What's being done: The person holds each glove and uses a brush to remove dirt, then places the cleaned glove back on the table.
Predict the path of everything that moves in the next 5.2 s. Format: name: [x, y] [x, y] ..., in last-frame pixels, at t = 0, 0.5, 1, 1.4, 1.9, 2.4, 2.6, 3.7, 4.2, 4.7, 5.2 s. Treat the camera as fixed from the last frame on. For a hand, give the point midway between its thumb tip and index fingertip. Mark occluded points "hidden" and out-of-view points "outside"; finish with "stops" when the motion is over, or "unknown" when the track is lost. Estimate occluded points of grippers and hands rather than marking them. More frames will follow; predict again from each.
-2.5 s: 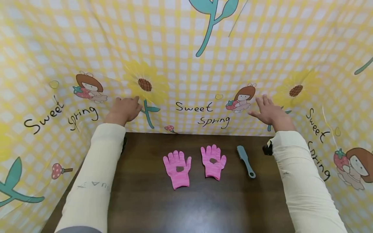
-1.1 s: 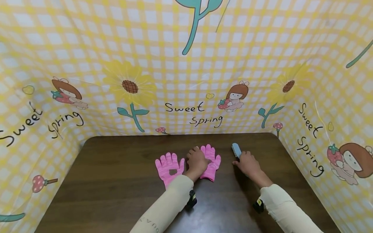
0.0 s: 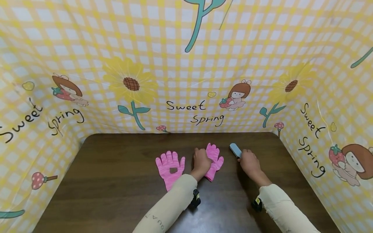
pink knit glove: [213, 162] [211, 161] [208, 157] stops
light blue cleaning brush: [240, 157] [240, 156] [238, 151] [225, 155] [216, 158] [217, 157] [218, 158] [218, 155] [223, 156] stops
left hand: [202, 157] [201, 158] [198, 152] [197, 152] [199, 151] stops
right hand: [234, 157] [233, 157] [230, 149] [216, 156] [208, 160] [209, 158] [210, 159] [211, 159] [216, 158] stops

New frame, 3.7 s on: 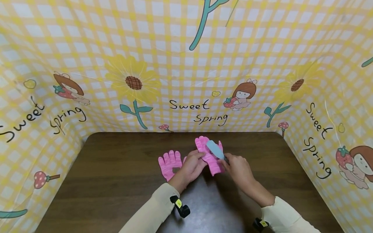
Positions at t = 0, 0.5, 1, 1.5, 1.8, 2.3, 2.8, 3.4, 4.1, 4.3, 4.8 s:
light blue cleaning brush: [222, 156] [226, 156] [227, 157] [225, 156] [223, 158] [226, 157] [231, 155] [222, 159] [227, 156] stops
right hand: [215, 159] [220, 159] [221, 160] [218, 159] [216, 161] [219, 159] [224, 157] [214, 162] [220, 159] [223, 159] [220, 158]

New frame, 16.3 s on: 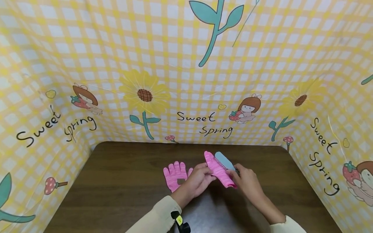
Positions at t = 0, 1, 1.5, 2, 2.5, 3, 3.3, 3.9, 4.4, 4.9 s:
light blue cleaning brush: [231, 168] [233, 166] [225, 172] [230, 169] [235, 167] [239, 166] [225, 173] [229, 170] [232, 170] [239, 167]
right hand: [222, 169] [225, 168] [217, 174] [222, 170] [226, 169] [229, 168] [218, 176] [221, 173] [223, 172] [230, 168]

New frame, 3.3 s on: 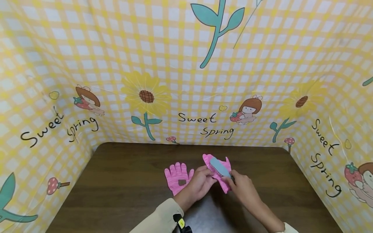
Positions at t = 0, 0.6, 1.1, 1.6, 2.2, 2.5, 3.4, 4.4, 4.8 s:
light blue cleaning brush: [226, 174] [231, 171] [233, 171] [240, 168] [226, 172] [227, 171] [231, 170] [225, 172] [226, 170]
right hand: [219, 176] [222, 174] [224, 173] [231, 169] [217, 174] [219, 173] [223, 172] [217, 173] [217, 172]

